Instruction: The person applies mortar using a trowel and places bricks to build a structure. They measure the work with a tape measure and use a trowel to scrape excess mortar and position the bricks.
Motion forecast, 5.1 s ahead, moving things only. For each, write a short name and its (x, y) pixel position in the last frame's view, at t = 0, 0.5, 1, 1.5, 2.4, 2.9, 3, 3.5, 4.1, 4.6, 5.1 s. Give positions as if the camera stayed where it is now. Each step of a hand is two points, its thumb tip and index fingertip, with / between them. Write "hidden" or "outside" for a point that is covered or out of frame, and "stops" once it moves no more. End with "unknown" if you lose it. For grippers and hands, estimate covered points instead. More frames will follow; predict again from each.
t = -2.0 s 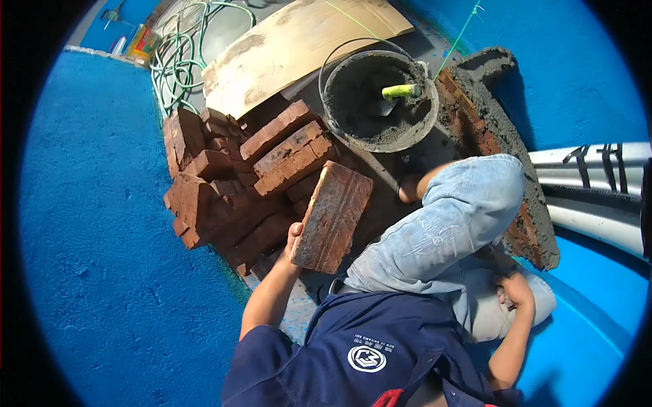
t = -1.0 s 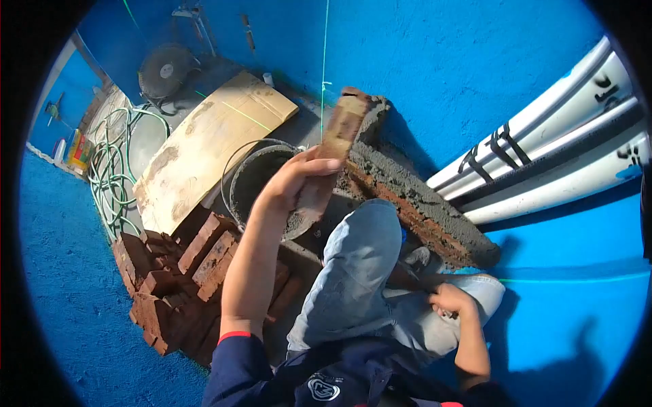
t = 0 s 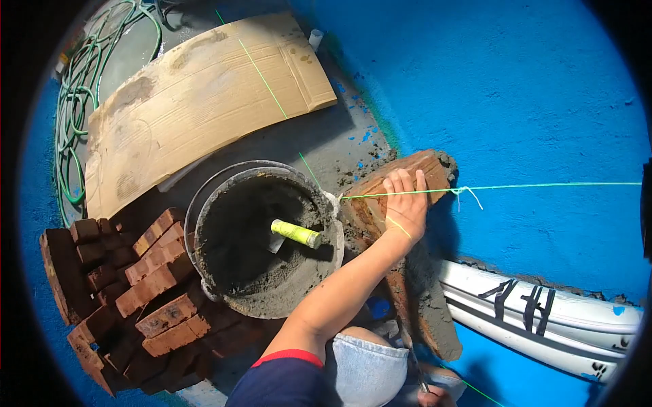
red clay brick: (399, 185) (394, 182) (396, 182) (395, 181) (391, 189) (385, 184) (387, 184) (391, 188) (393, 197) (389, 186) (390, 183)
metal brick trowel: (412, 351) (445, 333) (479, 215) (455, 183) (445, 206) (443, 213) (429, 210) (427, 216) (440, 204) (441, 204) (458, 203)
left hand: (421, 201)/(423, 172) (423, 199)/(421, 169) (412, 236)/(415, 208) (414, 237)/(416, 210) (398, 260)/(396, 231) (399, 264)/(392, 240) (399, 264)/(393, 241) (396, 265)/(393, 240) (396, 261)/(394, 237) (405, 252)/(407, 224) (409, 253)/(410, 226)
right hand: (425, 394)/(422, 401) (460, 378)/(453, 381) (469, 285)/(458, 292) (448, 245)/(441, 241) (437, 268)/(426, 263) (437, 272)/(429, 266) (432, 273)/(423, 269) (429, 272)/(418, 269) (440, 260)/(425, 260) (442, 265)/(428, 264) (449, 261)/(440, 258)

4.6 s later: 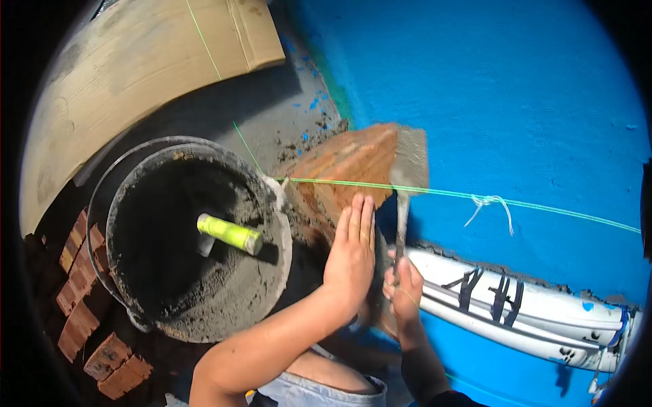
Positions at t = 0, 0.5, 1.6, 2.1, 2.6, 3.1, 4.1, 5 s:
red clay brick: (351, 168) (351, 165) (358, 172) (355, 170) (357, 170) (359, 173) (374, 181) (374, 181)
metal brick trowel: (405, 188) (425, 189) (433, 163) (450, 141) (398, 113) (330, 148) (488, 183) (332, 237)
left hand: (366, 248)/(367, 213) (370, 248)/(370, 215) (395, 208)/(391, 183) (396, 208)/(393, 182) (398, 206)/(396, 187) (397, 207)/(395, 188) outside/(428, 402) (357, 393)/(355, 382)
right hand: (407, 259)/(390, 256) (415, 255)/(403, 249) (428, 228)/(415, 225) (459, 208)/(457, 216) (440, 104)/(459, 113) (385, 122)/(410, 126) (457, 247)/(444, 258) (346, 279)/(343, 286)

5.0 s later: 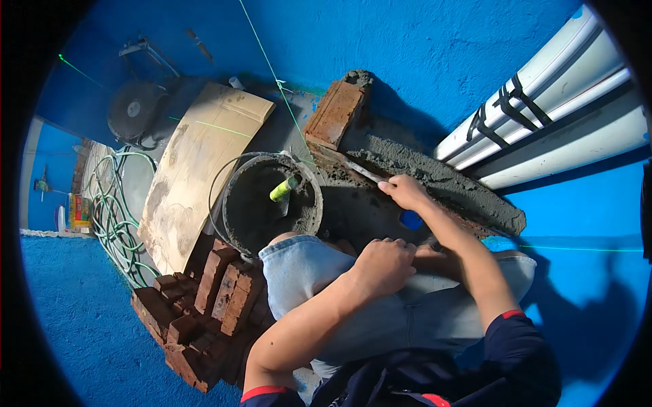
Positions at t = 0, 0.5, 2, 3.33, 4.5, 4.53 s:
red clay brick: (240, 302) (240, 302) (242, 327) (431, 230) (268, 175) (268, 175)
metal brick trowel: (348, 163) (415, 125) (453, 202) (473, 196) (365, 168) (362, 167)
left hand: (411, 271)/(404, 257) (416, 267)/(409, 256) (236, 336)/(237, 321) (442, 229)/(423, 214) (223, 178)/(239, 162) (222, 180)/(238, 162)
right hand: (380, 184)/(391, 194) (435, 182)/(436, 193) (462, 240)/(459, 258) (439, 265)/(446, 255) (339, 189)/(337, 197) (336, 187)/(334, 196)

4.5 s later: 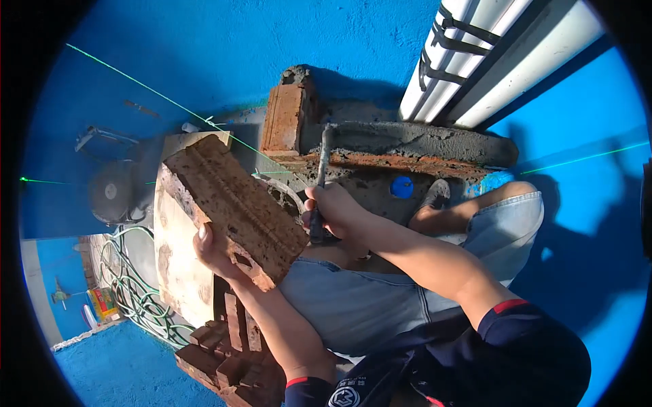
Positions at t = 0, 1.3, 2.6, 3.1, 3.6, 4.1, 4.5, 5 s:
red clay brick: (235, 211) (353, 128) (343, 134) stops
metal brick trowel: (324, 163) (453, 167) (430, 163) (426, 133) (382, 113) (343, 117) (341, 128) (363, 119)
left hand: (198, 232)/(205, 210) (366, 150)/(363, 90) (347, 149)/(355, 112) (284, 111)/(276, 102) (368, 160)/(338, 162) (365, 144)/(330, 152) stops
right hand: (307, 192)/(309, 201) (457, 211)/(455, 218) (444, 218)/(446, 221) (455, 199)/(448, 190) (423, 160)/(420, 145) (400, 149)/(388, 133) (388, 144)/(377, 132) (411, 149)/(402, 137)

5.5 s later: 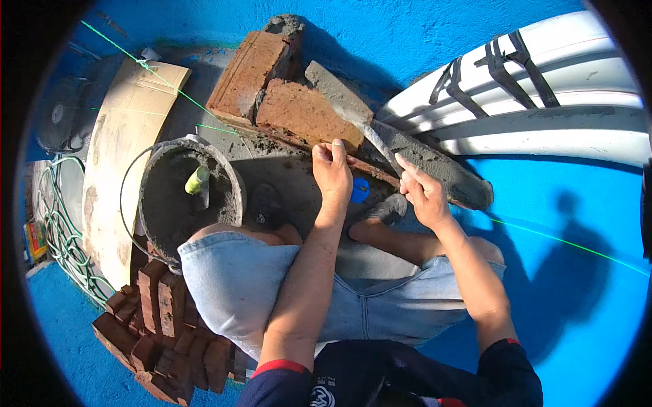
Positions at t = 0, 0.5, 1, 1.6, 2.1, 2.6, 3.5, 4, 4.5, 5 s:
metal brick trowel: (362, 119) (342, 107) (384, 135) (339, 160) (323, 157) (316, 153) (421, 144) (442, 190) (382, 177) (359, 175)
left hand: (336, 138)/(337, 150) (338, 140)/(339, 150) (384, 219)/(372, 211) (380, 310)/(377, 294) (378, 317)/(384, 304) (380, 306)/(380, 294) (373, 295)/(374, 284) (368, 311)/(372, 287) (364, 309)/(366, 300) (370, 318)/(381, 303)
right hand: (406, 176)/(398, 158) (389, 158)/(384, 141) (419, 201)/(417, 200) (387, 189)/(400, 190) (368, 186)/(377, 180) (363, 185)/(374, 171) (427, 209)/(427, 222) (427, 226)/(421, 239) (368, 221)/(367, 235) (332, 224)/(331, 236)

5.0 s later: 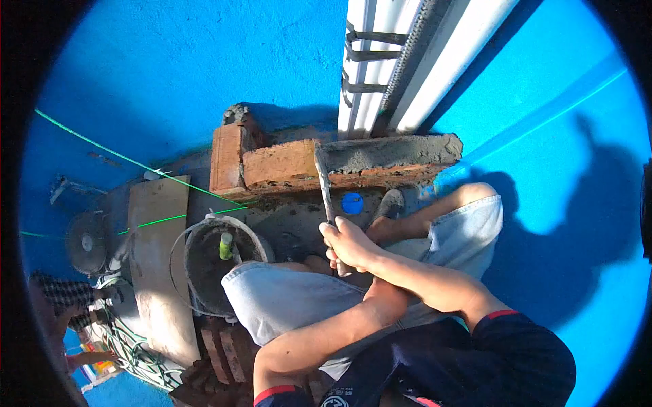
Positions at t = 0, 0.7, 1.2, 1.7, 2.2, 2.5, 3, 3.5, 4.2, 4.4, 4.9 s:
red clay brick: (234, 354) (234, 354) (236, 347) outside (185, 362) (310, 184) (373, 141) (366, 146) (367, 148) (366, 149) (361, 150)
metal brick trowel: (324, 183) (389, 140) (392, 162) (390, 161) (422, 164) (439, 179) (448, 167) (434, 168) (424, 144) (417, 143) (396, 148)
left hand: (403, 295)/(409, 279) (259, 357)/(255, 358) (245, 353)/(231, 354) outside/(187, 398) (156, 371)/(167, 321) (323, 209)/(287, 148) (363, 165)/(379, 121) (359, 166)/(375, 125) (339, 172)/(331, 134) stops
right hand: (322, 225)/(329, 236) (407, 179)/(411, 194) (404, 191)/(408, 207) (401, 193)/(405, 208) (424, 208)/(424, 226) (435, 199)/(431, 216) (442, 201)/(438, 219) (430, 207)/(428, 226) (428, 210)/(432, 189) (439, 208)/(441, 186) (429, 201)/(424, 188)

